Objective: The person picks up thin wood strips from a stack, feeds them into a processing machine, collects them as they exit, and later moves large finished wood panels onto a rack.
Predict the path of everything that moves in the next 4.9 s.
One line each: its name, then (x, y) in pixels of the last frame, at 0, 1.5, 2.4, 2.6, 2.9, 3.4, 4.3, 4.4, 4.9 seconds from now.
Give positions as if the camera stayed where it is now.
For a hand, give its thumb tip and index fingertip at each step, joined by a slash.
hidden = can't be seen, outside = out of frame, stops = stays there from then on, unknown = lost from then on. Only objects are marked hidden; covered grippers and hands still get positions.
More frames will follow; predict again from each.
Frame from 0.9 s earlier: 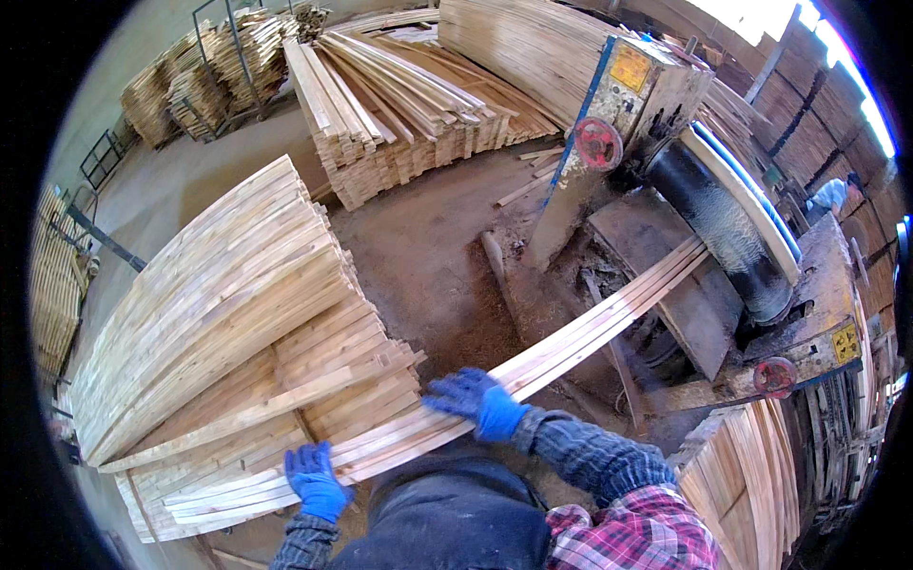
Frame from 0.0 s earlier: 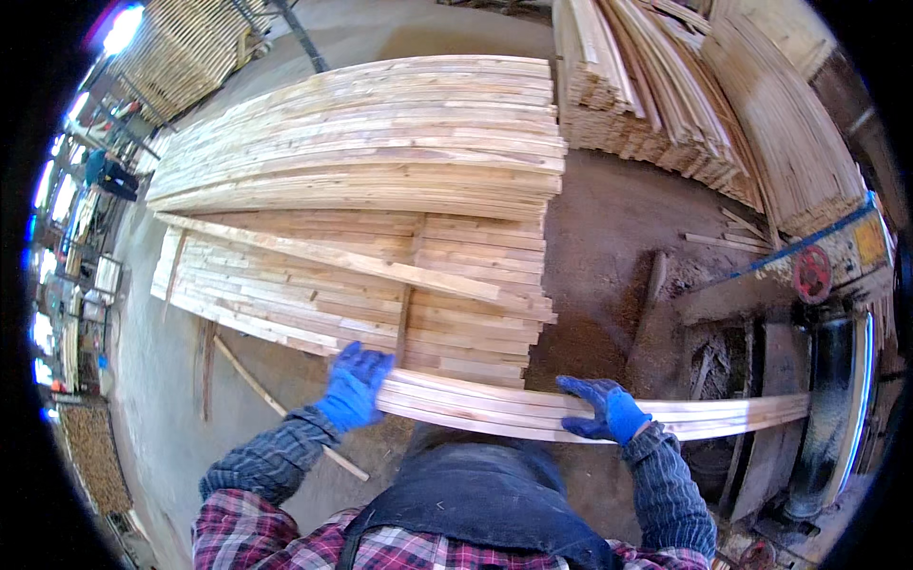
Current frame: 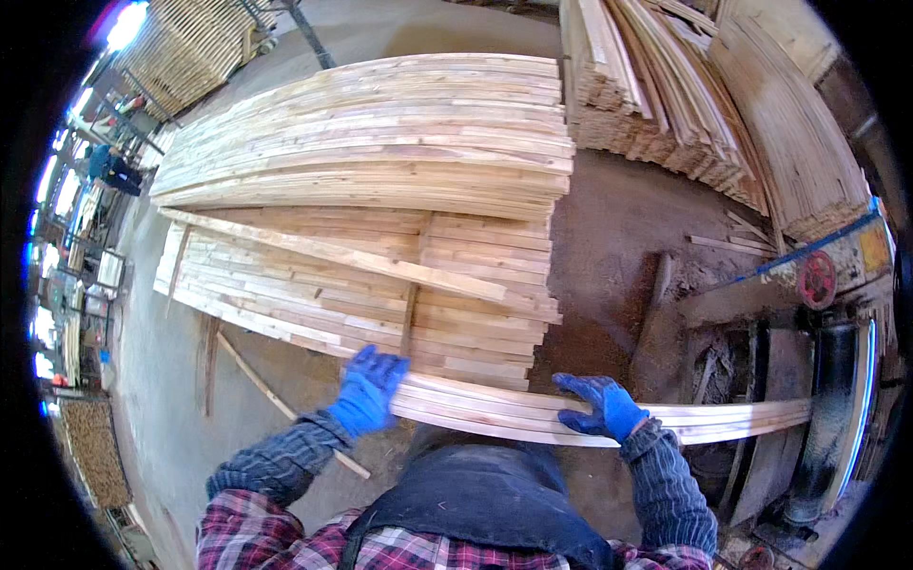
bundle of thin pale wood strips: (599, 420) (797, 416) (797, 416) (797, 416) hidden hidden hidden hidden hidden
bundle of thin pale wood strips: hidden (405, 268) (570, 357) (626, 379) (654, 396) (779, 535) (779, 535) (779, 535) hidden
left hand: (395, 414)/(407, 360) (379, 306)/(394, 314) (452, 391)/(461, 382) (473, 400)/(485, 390) (496, 381)/(509, 370) (589, 510)/(625, 487) (640, 530)/(652, 517) (632, 553)/(643, 540) outside
right hand: (563, 421)/(561, 375) (434, 318)/(445, 314) (578, 388)/(557, 357) (583, 380)/(566, 352) (567, 418)/(607, 395) outside outside outside outside

